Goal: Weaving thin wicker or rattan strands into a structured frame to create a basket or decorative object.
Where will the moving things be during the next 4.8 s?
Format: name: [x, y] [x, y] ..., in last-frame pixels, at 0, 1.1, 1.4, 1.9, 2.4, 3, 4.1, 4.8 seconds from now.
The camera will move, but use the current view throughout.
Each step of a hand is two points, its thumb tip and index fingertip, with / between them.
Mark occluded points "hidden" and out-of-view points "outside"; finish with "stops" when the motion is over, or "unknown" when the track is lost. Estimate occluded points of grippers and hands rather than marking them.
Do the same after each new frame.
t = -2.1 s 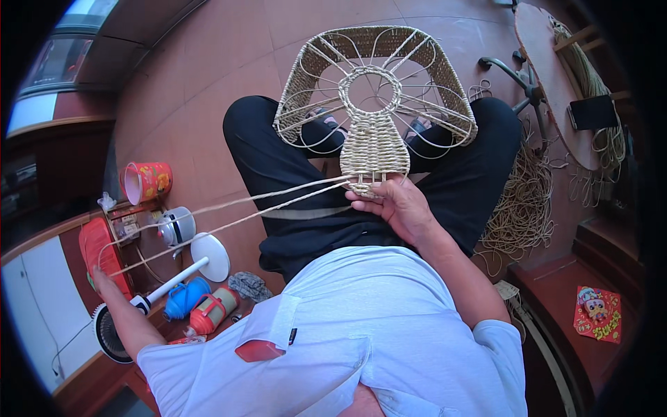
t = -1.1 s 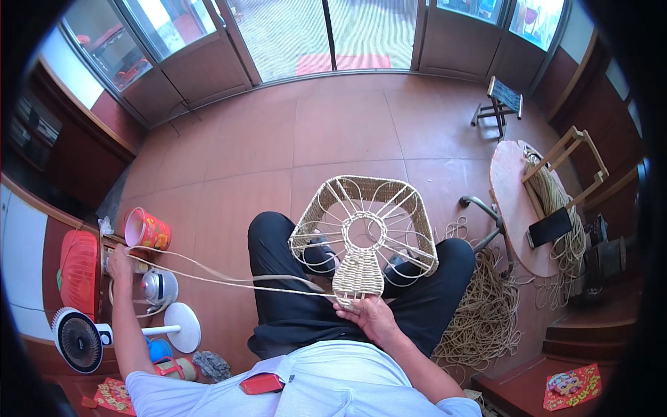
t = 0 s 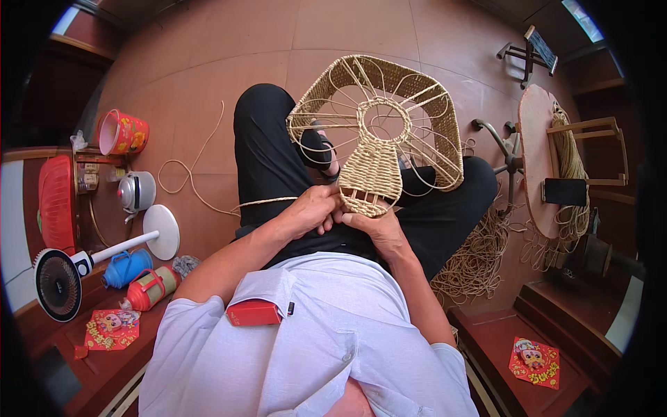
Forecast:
long rattan weaving strand: [242, 206] [251, 171] [252, 169] [246, 172] [252, 195] [252, 196] [255, 203] [263, 198]
left hand: [342, 199]/[349, 205] [340, 193]/[338, 186] [341, 193]/[337, 186] [330, 192]/[331, 172] [349, 187]/[356, 170] [348, 189]/[363, 166] [346, 192]/[350, 173] [352, 194]/[355, 189]
right hand: [348, 213]/[346, 198] [356, 191]/[349, 184] [358, 194]/[348, 186] [360, 190]/[348, 181] [355, 191]/[349, 180] [355, 189]/[351, 178] [366, 201]/[360, 180] [362, 205]/[364, 186]

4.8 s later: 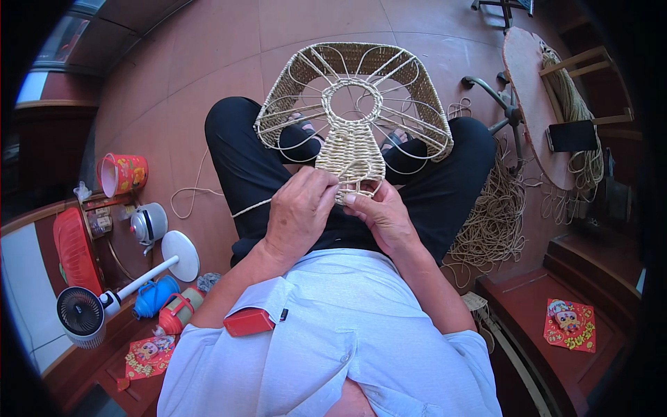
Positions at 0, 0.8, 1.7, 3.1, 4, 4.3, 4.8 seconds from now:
long rattan weaving strand: [245, 210] [245, 214] [246, 215] [256, 215] [255, 215] [402, 187] [463, 211]
left hand: [334, 186]/[334, 180] [331, 185]/[342, 174] [347, 187]/[354, 177] [359, 195]/[359, 187] [362, 195]/[364, 187] [370, 200]/[372, 182] [383, 194]/[387, 189]
right hand: [349, 194]/[349, 174] [348, 193]/[349, 170] [348, 198]/[355, 166] [351, 200]/[358, 172] [376, 187]/[361, 178] [435, 188]/[431, 198] [549, 234]/[552, 230]

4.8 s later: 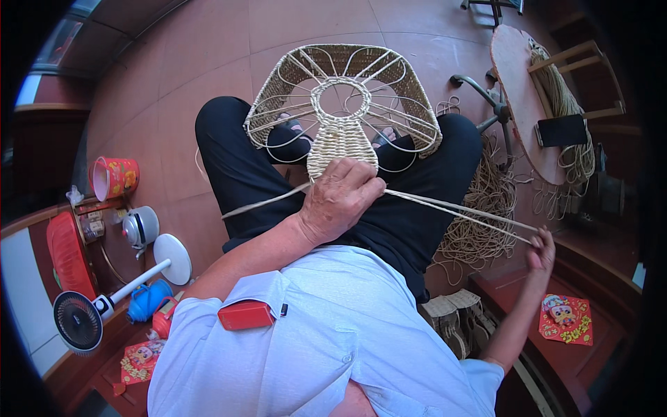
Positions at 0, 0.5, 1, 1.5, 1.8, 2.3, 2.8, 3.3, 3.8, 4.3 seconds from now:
long rattan weaving strand: [453, 208] [451, 217] [379, 187] [470, 220] [405, 190] [420, 186] [415, 174] [402, 198] [399, 171] [476, 225]
left hand: [373, 191]/[376, 186] [373, 196]/[373, 191] [355, 177]/[352, 171] [354, 174]/[348, 169] [343, 178]/[343, 174] [341, 168]/[338, 161] [344, 164]/[344, 164] [351, 178]/[348, 175] [360, 180]/[356, 170] [379, 191]/[373, 184]
right hand: [541, 228]/[544, 225] [573, 254]/[574, 253] [393, 200]/[393, 180] [579, 272]/[586, 264] [429, 227]/[426, 212] [353, 181]/[360, 162] [358, 183]/[364, 161] [357, 178]/[367, 164] [400, 194]/[401, 183] [559, 268]/[562, 264]

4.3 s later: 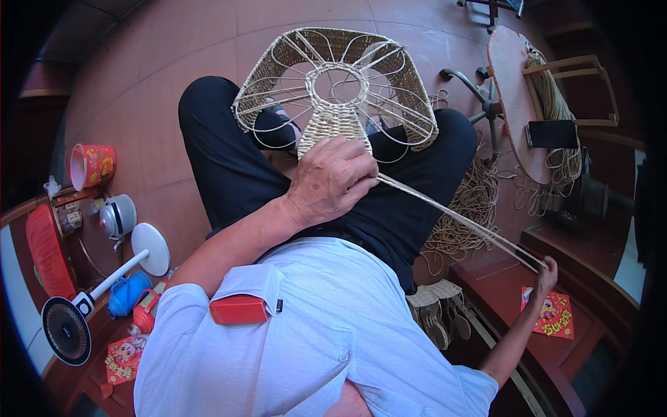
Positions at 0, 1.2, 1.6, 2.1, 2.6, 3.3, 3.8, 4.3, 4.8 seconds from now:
long rattan weaving strand: [459, 217] [447, 186] [411, 179] [411, 178] [409, 179] [402, 182] [410, 183] [411, 182] [412, 189]
left hand: [373, 181]/[367, 174] [346, 163]/[340, 160] [343, 167]/[340, 162] [343, 165]/[340, 161] [341, 164]/[340, 159] [298, 169]/[299, 163] [296, 161]/[294, 157] [329, 174]/[326, 168] [331, 175]/[325, 171]
right hand: [541, 263]/[543, 259] [522, 214]/[519, 214] [445, 215]/[440, 206] [352, 170]/[358, 151] [352, 170]/[356, 152] [352, 170]/[343, 166] [351, 172]/[343, 162] [351, 173]/[345, 153] [350, 173]/[349, 158]

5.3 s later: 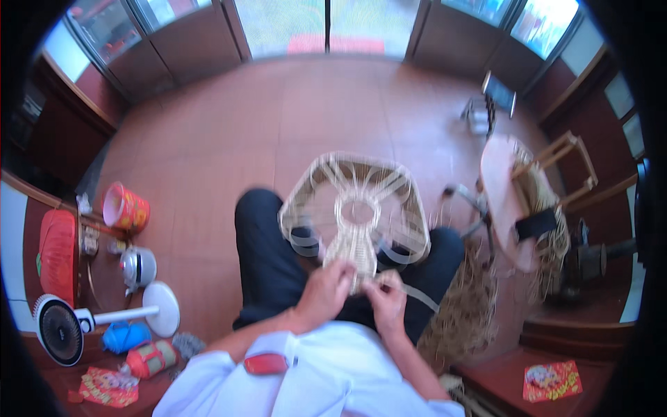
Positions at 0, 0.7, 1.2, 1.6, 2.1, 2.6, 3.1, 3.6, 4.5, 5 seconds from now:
long rattan weaving strand: [419, 296] [403, 282] [316, 255] [378, 233] [347, 244] [344, 249] [348, 250] [343, 252] [341, 253] [340, 256]
left hand: [350, 275]/[350, 270] [350, 280]/[350, 268] [287, 220]/[289, 215] [367, 220]/[370, 210] [324, 277]/[327, 263] [338, 278]/[343, 256] [323, 273]/[333, 259] [335, 278]/[336, 256] [319, 261]/[334, 262] [330, 278]/[323, 275]
right hand: [363, 283]/[374, 287] [361, 286]/[364, 280] [357, 291]/[349, 279] [342, 295]/[344, 277] [337, 294]/[344, 281] stops

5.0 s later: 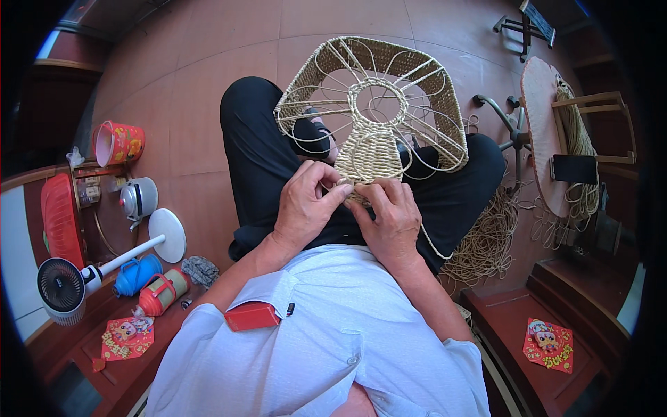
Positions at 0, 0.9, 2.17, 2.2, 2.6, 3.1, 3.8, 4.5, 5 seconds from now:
long rattan weaving strand: [355, 156] [230, 167] [214, 169] [216, 170] [243, 180] [245, 179] [252, 199] [252, 207] [255, 206]
left hand: [343, 184]/[334, 180] [103, 134]/[105, 139] [76, 115]/[73, 101] [100, 115]/[98, 100] [304, 183]/[300, 179] [298, 184]/[302, 165] [336, 181]/[338, 180] [332, 178]/[338, 176] [335, 181]/[342, 159]
right hand: [353, 204]/[364, 191] [356, 204]/[338, 180] [357, 208]/[343, 182] [357, 207]/[342, 183] [357, 207]/[340, 183] [358, 207]/[344, 182] [367, 198]/[377, 187] [367, 198]/[400, 195] [368, 199]/[395, 196]

